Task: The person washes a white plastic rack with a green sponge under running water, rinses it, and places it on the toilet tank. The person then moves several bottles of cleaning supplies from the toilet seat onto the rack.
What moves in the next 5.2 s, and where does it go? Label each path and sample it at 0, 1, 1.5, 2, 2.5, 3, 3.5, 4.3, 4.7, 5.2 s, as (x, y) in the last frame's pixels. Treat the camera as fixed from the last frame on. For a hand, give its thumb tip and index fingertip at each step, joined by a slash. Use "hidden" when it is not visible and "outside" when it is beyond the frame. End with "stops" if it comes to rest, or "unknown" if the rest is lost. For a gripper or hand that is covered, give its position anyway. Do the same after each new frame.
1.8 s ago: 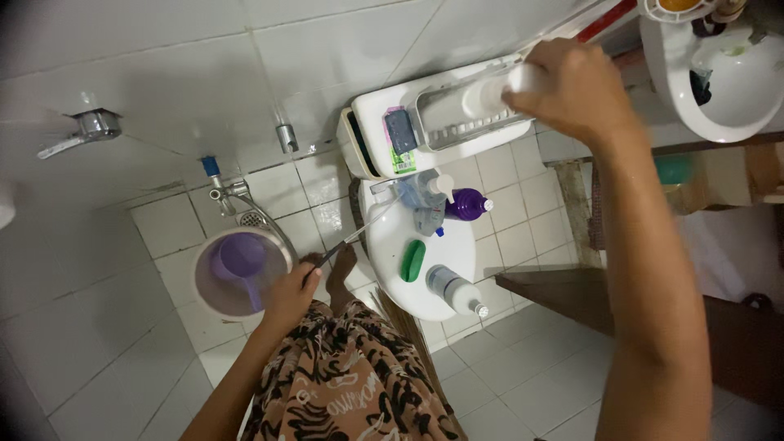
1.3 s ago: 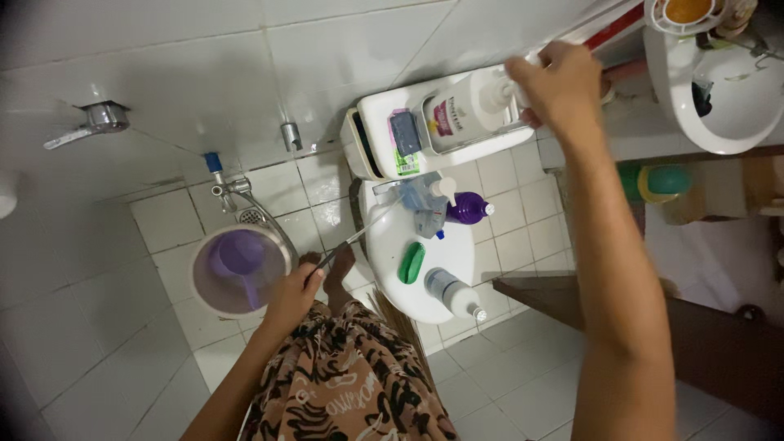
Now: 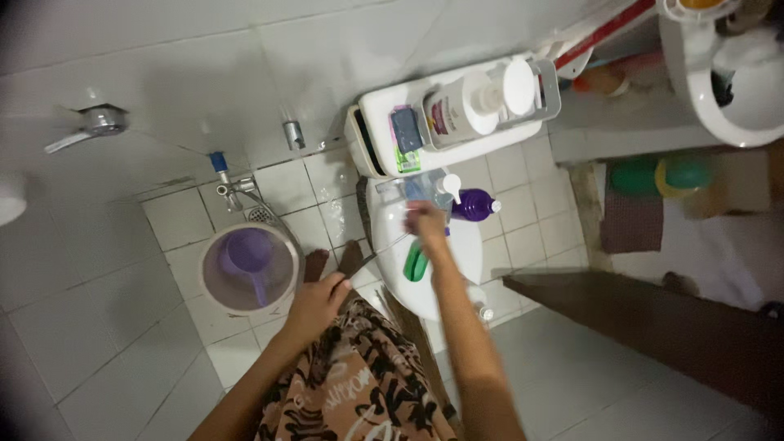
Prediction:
Jolly refill pouch with blue cap: (431, 231) (431, 231) (431, 231) (431, 231) (425, 231) (447, 224) (581, 116) (543, 97) (528, 91) (532, 94)
thin brush with dark handle: (355, 271) (388, 264) (361, 263) (349, 255) (368, 286) (338, 275) (334, 261) (339, 258) stops
left hand: (347, 284)/(342, 287) (374, 286)/(368, 289) (349, 283)/(345, 282) (330, 283)/(324, 288) (351, 302)/(343, 305) (327, 290)/(322, 290) (314, 285)/(308, 282) (318, 283)/(310, 281) (323, 281)/(315, 286) (326, 281)/(318, 286)
right hand: (417, 206)/(413, 200) (419, 195)/(421, 198) (426, 196)/(418, 199) (425, 195)/(429, 189) (415, 239)/(422, 238) (439, 240)/(445, 235) (570, 140)/(565, 143) (534, 119)/(537, 117) (510, 110)/(516, 114) (512, 116)/(523, 111)

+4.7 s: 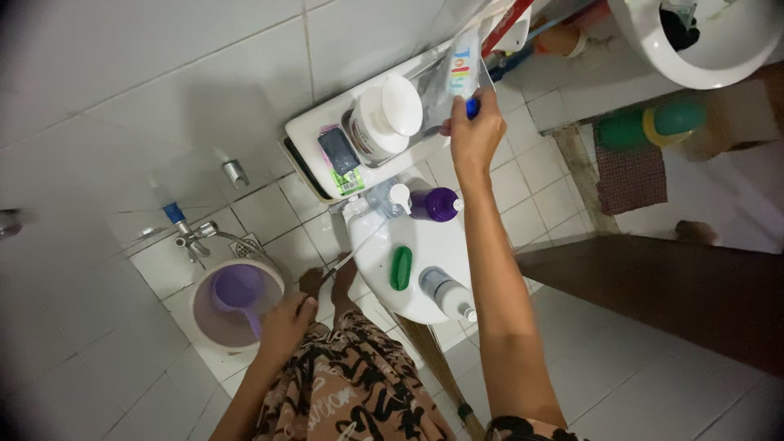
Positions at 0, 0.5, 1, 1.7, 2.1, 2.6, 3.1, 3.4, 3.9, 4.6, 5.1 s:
clear pump bottle of blue liquid: (388, 198) (388, 198) (390, 199) (380, 215) (425, 193) (446, 74) (430, 95) stops
thin brush with dark handle: (328, 273) (330, 274) (335, 286) (319, 283) (313, 279) (314, 277) (314, 271) (319, 270) (338, 285) (317, 269) (276, 293)
left hand: (312, 300)/(307, 305) (315, 299)/(310, 304) (323, 305)/(321, 309) (306, 303)/(303, 299) (301, 299)/(300, 300) (299, 303)/(297, 302) (302, 297)/(302, 302) (307, 294)/(304, 295) (333, 299)/(328, 300) (309, 290)/(302, 286) (267, 315)/(264, 324)
right hand: (463, 94)/(471, 97) (466, 101)/(478, 93) (393, 197)/(402, 185) (400, 196)/(391, 201) (482, 138)/(464, 129) (515, 13)/outside (461, 44)/(445, 29) (456, 50)/(442, 40) (434, 204)/(451, 188) (364, 194)/(366, 181) (306, 177)/(312, 142)

